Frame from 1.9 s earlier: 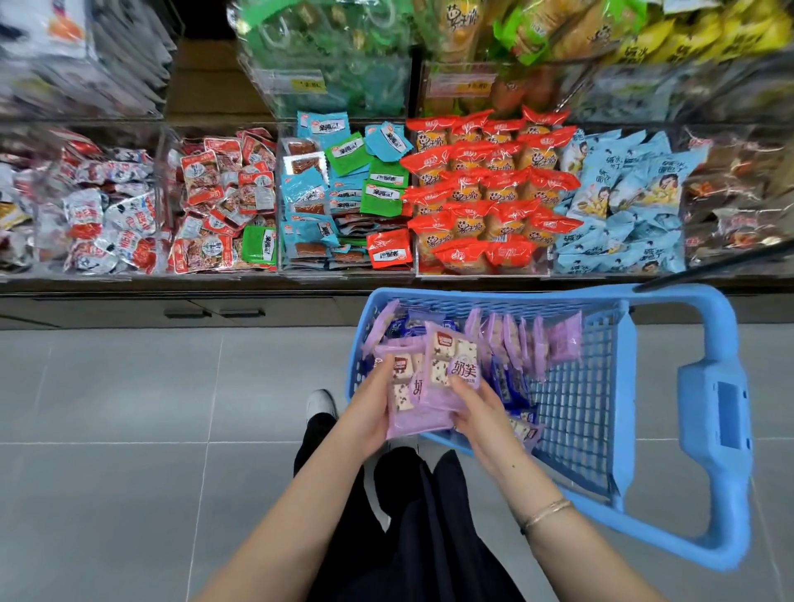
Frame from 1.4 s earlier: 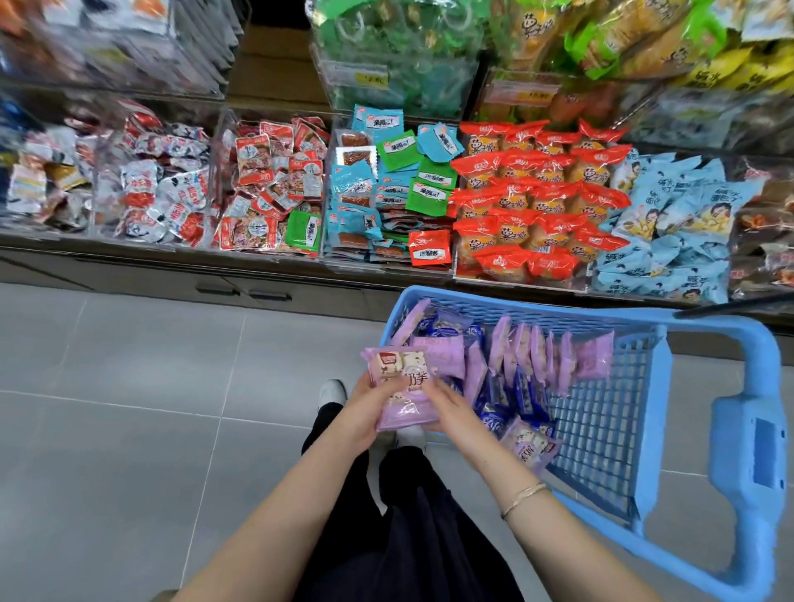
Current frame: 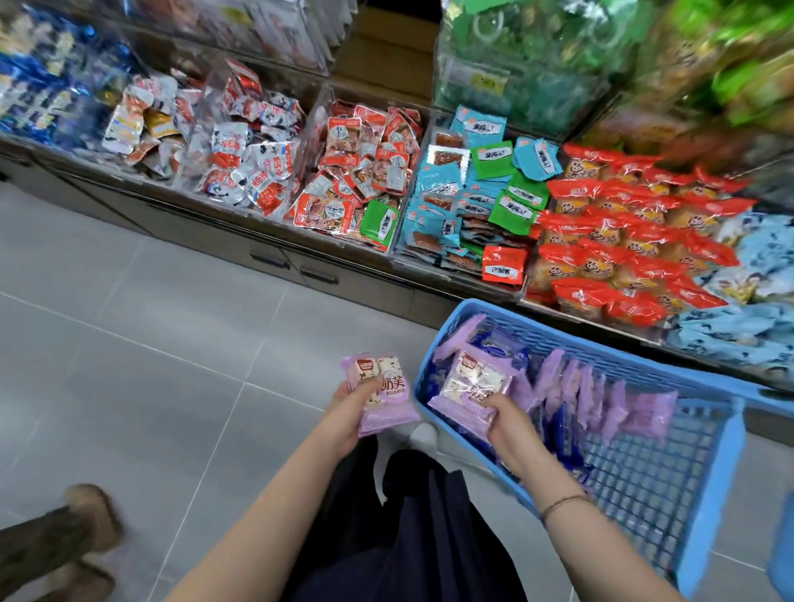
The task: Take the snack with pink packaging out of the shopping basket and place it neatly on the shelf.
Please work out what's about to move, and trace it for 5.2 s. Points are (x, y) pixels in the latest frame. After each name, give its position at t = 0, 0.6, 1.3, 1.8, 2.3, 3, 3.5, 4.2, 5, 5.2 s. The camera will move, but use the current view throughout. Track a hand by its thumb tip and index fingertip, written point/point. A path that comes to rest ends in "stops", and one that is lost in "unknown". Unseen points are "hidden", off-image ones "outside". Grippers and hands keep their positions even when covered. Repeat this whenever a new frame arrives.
pink snack packet: (381, 397) (408, 392) (361, 396) (394, 346) (281, 268) (209, 141) outside outside outside outside
pink snack packet: (378, 390) (409, 389) (360, 393) (392, 341) (275, 262) (201, 130) outside outside outside outside
pink snack packet: (471, 389) (410, 382) (360, 383) (391, 332) (254, 247) (164, 97) outside outside outside outside
pink snack packet: (499, 362) (499, 362) (485, 366) (452, 323) (317, 244) (322, 130) outside outside hidden hidden
left hand: (385, 382)/(388, 375) (420, 392)/(412, 377) (366, 388)/(361, 381) (399, 336)/(410, 330) (282, 253)/(302, 240) (178, 106)/(224, 135) outside outside outside outside
right hand: (480, 403)/(474, 392) (448, 373)/(434, 380) (484, 368)/(486, 379) (460, 360)/(449, 315) (322, 259)/(332, 223) (337, 148)/(327, 145) outside outside outside outside

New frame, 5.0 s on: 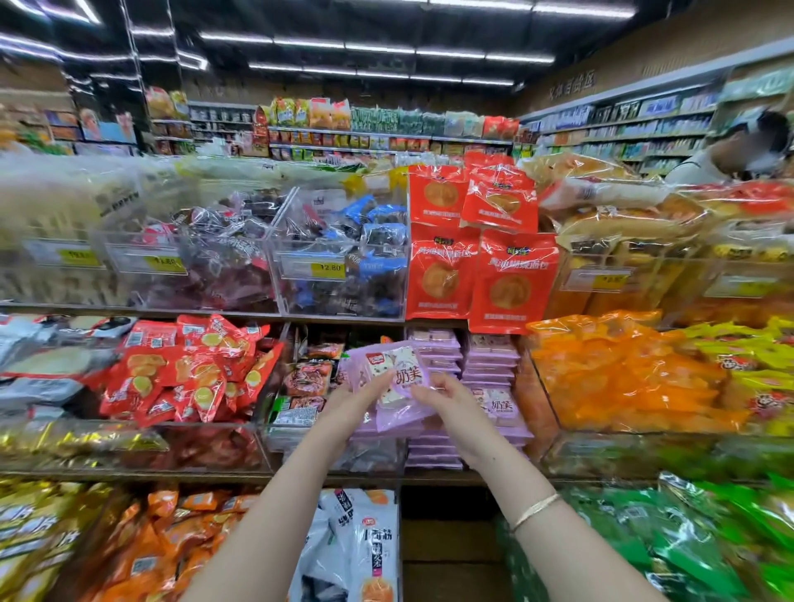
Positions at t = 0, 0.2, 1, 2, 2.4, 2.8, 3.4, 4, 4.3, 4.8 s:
pink snack packet: (382, 395) (379, 398) (380, 397) (387, 403) (396, 393) (488, 398) (499, 393) stops
pink snack packet: (382, 390) (378, 390) (378, 390) (434, 385) stops
pink snack packet: (393, 382) (442, 378) (496, 401) (497, 397) (497, 397) hidden hidden hidden hidden hidden
left hand: (393, 366)/(379, 383) (393, 377)/(354, 384) (395, 378)/(354, 383) (382, 374)/(360, 377) (393, 368)/(376, 377) (421, 408)/(406, 404) (411, 431)/(400, 411) (417, 426)/(401, 420) (430, 560)/(422, 538) outside
right hand: (408, 386)/(411, 383) (452, 387)/(451, 390) (489, 427)/(498, 425) (450, 394)/(454, 400) (425, 401)/(421, 409) (495, 408)/(493, 406) (491, 451)/(490, 450) (487, 452)/(480, 461) (527, 577)/(521, 581) outside

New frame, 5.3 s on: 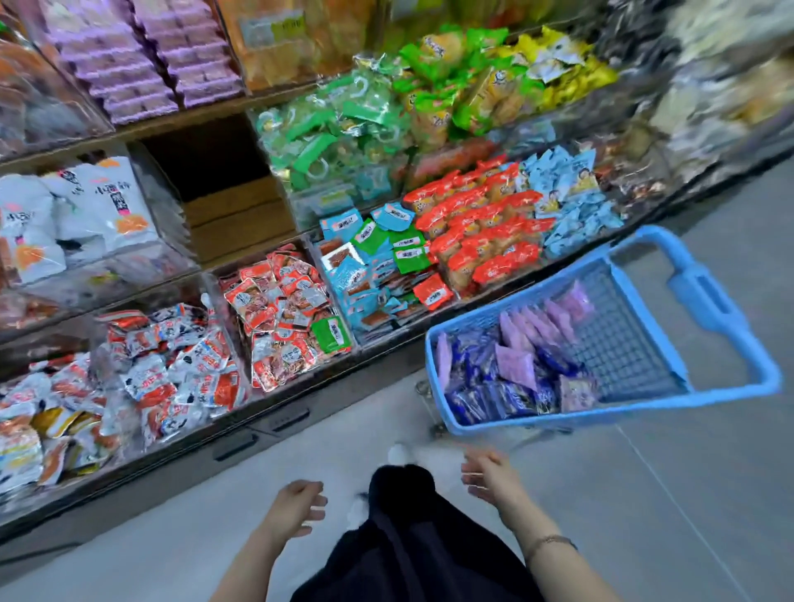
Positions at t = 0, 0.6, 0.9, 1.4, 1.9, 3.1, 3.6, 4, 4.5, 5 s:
blue shopping basket cart: (546, 354) (546, 354) (546, 351) (555, 348) (565, 325) stops
pink snack packet: (577, 393) (577, 393) (577, 393) (577, 396) (541, 359) (461, 375) (459, 384) (471, 361) (419, 405) (427, 387)
pink snack packet: (515, 366) (515, 366) (515, 366) (515, 366) hidden (515, 362) (474, 346) (455, 364) (401, 416) (411, 398)
pink snack packet: (444, 360) (444, 360) (444, 360) (444, 360) (444, 360) (444, 360) (444, 360) (444, 360) (442, 360) (462, 329)
left hand: (320, 485)/(322, 495) (452, 427)/(455, 433) (485, 423)/(462, 423) (480, 424)/(465, 414) (510, 373)/(500, 369) (454, 378)/(454, 375) (449, 380)/(449, 385) (463, 343)/(469, 351) (409, 396)/(405, 397) (419, 377)/(416, 384)
right hand: (468, 459)/(464, 460) (582, 388)/(582, 396) (596, 387)/(593, 389) (587, 392)/(579, 383) (545, 355)/(539, 355) (524, 350)/(529, 349) (505, 351)/(493, 337) (505, 381)/(474, 362) (434, 350)/(441, 359) (478, 342)/(457, 317)

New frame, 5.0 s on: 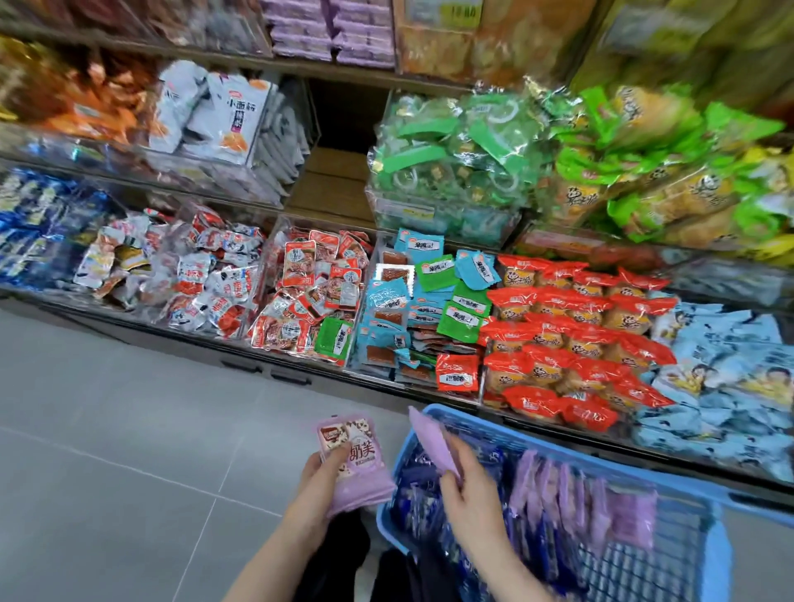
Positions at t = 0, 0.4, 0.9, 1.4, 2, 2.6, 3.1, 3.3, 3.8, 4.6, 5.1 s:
pink snack packet: (356, 467) (315, 428) (161, 351) (197, 264) (142, 70) outside outside outside outside outside outside
pink snack packet: (352, 458) (318, 416) (186, 340) (214, 262) (158, 78) outside outside outside outside outside outside
pink snack packet: (434, 443) (348, 410) (203, 344) (245, 245) (284, 1) outside outside outside outside hidden hidden
left hand: (353, 451)/(354, 453) (331, 408)/(350, 404) (153, 342)/(184, 327) (176, 253)/(198, 246) (117, 57)/(144, 61) outside outside outside outside outside outside
right hand: (443, 470)/(435, 428) (347, 428)/(331, 410) (192, 366)/(220, 345) (216, 259)/(256, 264) (298, 11)/(307, 7) outside outside outside outside outside outside

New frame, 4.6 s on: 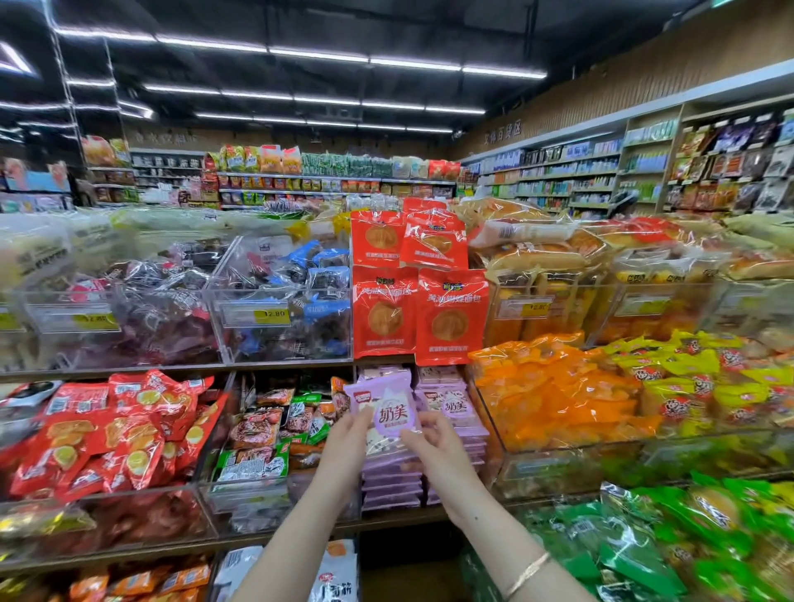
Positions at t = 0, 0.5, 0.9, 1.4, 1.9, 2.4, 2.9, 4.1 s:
left hand: (370, 403)/(377, 405) (369, 457)/(350, 476) (367, 470)/(350, 485) (395, 548)/(384, 527) outside unknown
right hand: (399, 430)/(405, 419) (401, 400)/(411, 403) (403, 406)/(414, 386) (450, 475)/(445, 463) outside unknown

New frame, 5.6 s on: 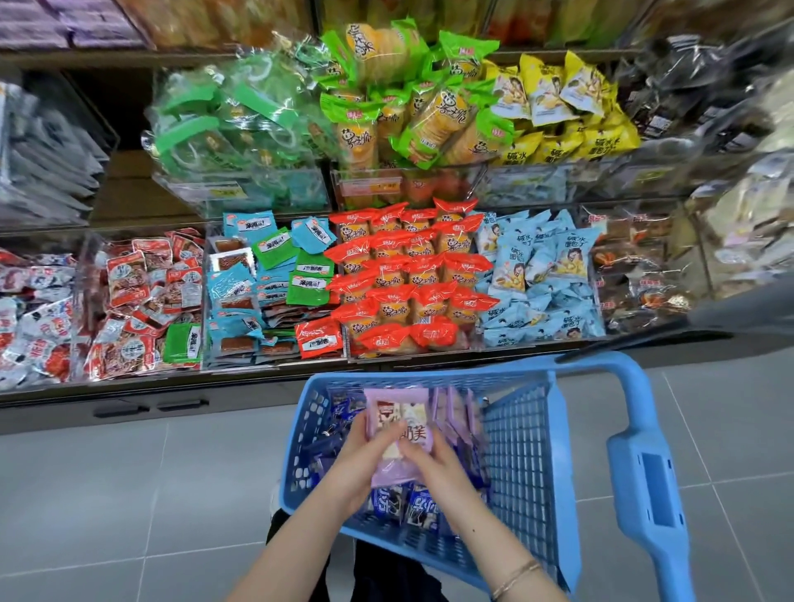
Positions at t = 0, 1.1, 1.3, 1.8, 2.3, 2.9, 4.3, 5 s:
pink snack packet: (398, 432) (347, 433) (343, 428) (147, 431) outside outside outside outside
pink snack packet: (473, 416) (448, 424) (440, 434) (356, 391) (179, 386) (86, 130) outside outside
left hand: (406, 423)/(395, 413) (349, 428)/(349, 423) (345, 420)/(349, 416) (142, 424)/(176, 411) outside outside outside outside
right hand: (402, 434)/(406, 413) (443, 450)/(444, 445) (443, 460)/(446, 450) (356, 414)/(363, 404) (174, 411)/(161, 403) (62, 132)/(84, 120) outside outside

